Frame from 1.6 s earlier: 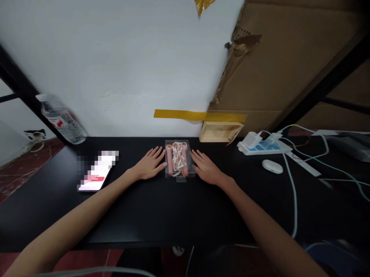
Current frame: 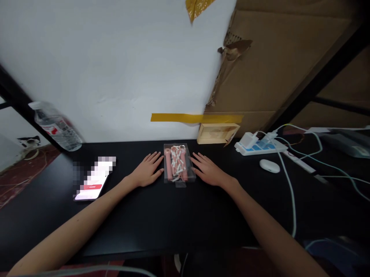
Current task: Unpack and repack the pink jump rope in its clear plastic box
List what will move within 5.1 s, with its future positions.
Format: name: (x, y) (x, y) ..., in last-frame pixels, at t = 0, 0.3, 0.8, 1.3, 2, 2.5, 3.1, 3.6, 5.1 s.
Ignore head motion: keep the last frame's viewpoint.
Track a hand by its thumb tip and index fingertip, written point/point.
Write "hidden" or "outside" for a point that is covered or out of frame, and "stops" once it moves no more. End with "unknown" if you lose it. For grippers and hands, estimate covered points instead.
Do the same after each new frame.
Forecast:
clear plastic box: (178, 163) (178, 163) (178, 163) (178, 163) (178, 163) (178, 163) (178, 163) (177, 164) (168, 164)
pink and white beaded jump rope: (176, 163) (176, 163) (176, 163) (176, 163) (176, 163) (176, 163) (176, 163) (175, 163) (168, 164)
left hand: (163, 170)/(164, 157) (164, 170)/(164, 157) (164, 170)/(164, 157) (165, 169)/(164, 157) (165, 169)/(164, 157) (165, 170)/(164, 157) (165, 170)/(164, 157) (164, 168)/(164, 156) (154, 154)/(156, 151)

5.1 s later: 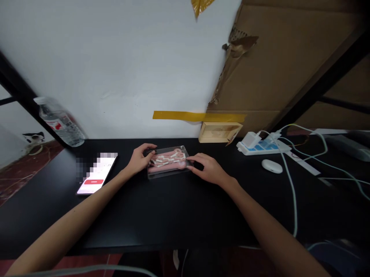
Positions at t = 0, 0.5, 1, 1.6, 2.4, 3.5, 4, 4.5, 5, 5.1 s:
clear plastic box: (169, 162) (173, 161) (171, 161) (171, 160) (174, 164) (173, 162) (172, 161) (171, 162) (167, 157) (163, 151)
pink and white beaded jump rope: (169, 161) (174, 160) (171, 160) (171, 160) (176, 164) (181, 162) (185, 161) (186, 162) (200, 158) (203, 159)
left hand: (155, 151)/(157, 148) (175, 170)/(173, 151) (172, 169)/(171, 151) (171, 169)/(171, 151) (177, 179)/(176, 155) (173, 176)/(173, 152) (170, 174)/(171, 151) (170, 175)/(171, 151) (167, 167)/(166, 147) (163, 160)/(162, 146)
right hand: (189, 166)/(185, 159) (192, 166)/(187, 152) (192, 174)/(189, 157) (195, 166)/(192, 155) (189, 165)/(185, 163) (199, 161)/(197, 162) (198, 167)/(194, 150) (191, 172)/(187, 155) (205, 167)/(198, 153) (208, 167)/(202, 152)

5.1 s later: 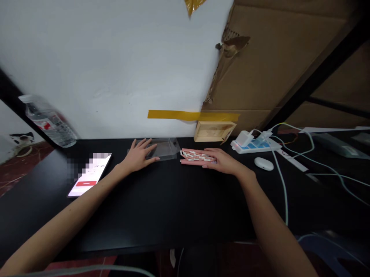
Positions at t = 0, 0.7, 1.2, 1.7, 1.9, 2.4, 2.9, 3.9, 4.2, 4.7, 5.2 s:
pink and white beaded jump rope: (198, 158) (174, 168) (176, 168) (179, 160) (169, 151) (168, 157) (165, 157) (169, 163) stops
left hand: (159, 159)/(157, 145) (161, 151)/(166, 147) (172, 178)/(173, 159) (173, 167)/(174, 159) (177, 161)/(176, 159) (170, 161)/(181, 161) (164, 153)/(179, 158) (167, 158)/(183, 164) (169, 158)/(182, 166) (168, 157)/(186, 166) (169, 157)/(187, 167)
right hand: (203, 166)/(197, 151) (179, 177)/(175, 156) (182, 178)/(178, 159) (182, 168)/(182, 151) (183, 150)/(181, 136) (167, 131)/(154, 129) (169, 132)/(154, 132) (174, 131)/(154, 142) stops

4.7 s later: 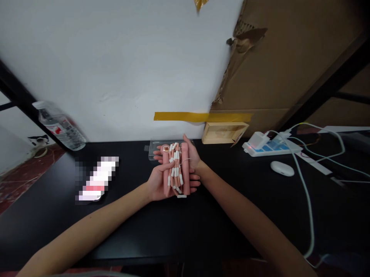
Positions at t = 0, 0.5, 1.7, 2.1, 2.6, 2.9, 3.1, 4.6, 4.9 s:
pink and white beaded jump rope: (176, 169) (177, 170) (176, 170) (177, 171) (172, 159) (175, 159) (179, 164) (180, 173) (185, 173)
left hand: (176, 162)/(195, 172) (176, 162)/(196, 173) (173, 160)/(197, 171) (175, 163)/(196, 173) (178, 158)/(181, 165) (172, 166)/(171, 161) (171, 170)/(173, 160) (175, 171)/(177, 153) (165, 159)/(163, 148)
right hand: (181, 136)/(159, 147) (180, 135)/(159, 145) (182, 134)/(158, 144) (183, 134)/(159, 146) (188, 127)/(170, 134) (193, 134)/(186, 137) (190, 161)/(184, 154) (184, 187)/(178, 164) (189, 186)/(179, 165)

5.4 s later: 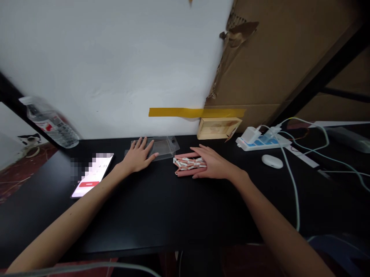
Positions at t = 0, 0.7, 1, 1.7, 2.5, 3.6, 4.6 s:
clear plastic box: (154, 151) (159, 159) (164, 161) (163, 160) (162, 159) (164, 160) (165, 161)
pink and white beaded jump rope: (191, 165) (190, 162) (192, 159) (187, 159) (182, 158) (171, 160) (171, 160)
left hand: (157, 154)/(154, 142) (161, 170)/(164, 148) (166, 172)/(167, 150) unknown
right hand: (194, 177)/(189, 150) (195, 174)/(189, 151) (192, 168)/(191, 147) (194, 165)/(193, 144) (202, 168)/(198, 145) (182, 168)/(180, 149) (180, 171)/(178, 150)

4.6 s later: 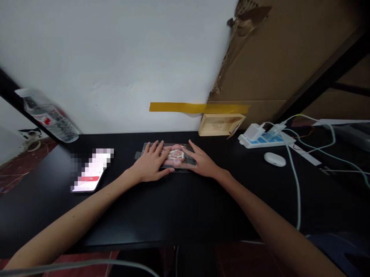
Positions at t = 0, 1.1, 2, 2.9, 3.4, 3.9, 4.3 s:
clear plastic box: (165, 157) (166, 157) (164, 156) (162, 153) (162, 154) (170, 159) (178, 159)
pink and white beaded jump rope: (171, 156) (169, 155) (169, 155) (165, 152) (165, 153) (170, 157) (177, 157)
left hand: (173, 170)/(172, 149) (173, 169)/(171, 147) (173, 169)/(169, 146) (172, 164)/(164, 140) (173, 166)/(165, 143) (162, 161)/(177, 154) (177, 167)/(183, 153)
right hand: (180, 167)/(179, 146) (189, 158)/(185, 147) (185, 163)/(182, 149) (186, 159)/(184, 149) (178, 168)/(179, 148) (188, 152)/(188, 146) (185, 156)/(189, 142)

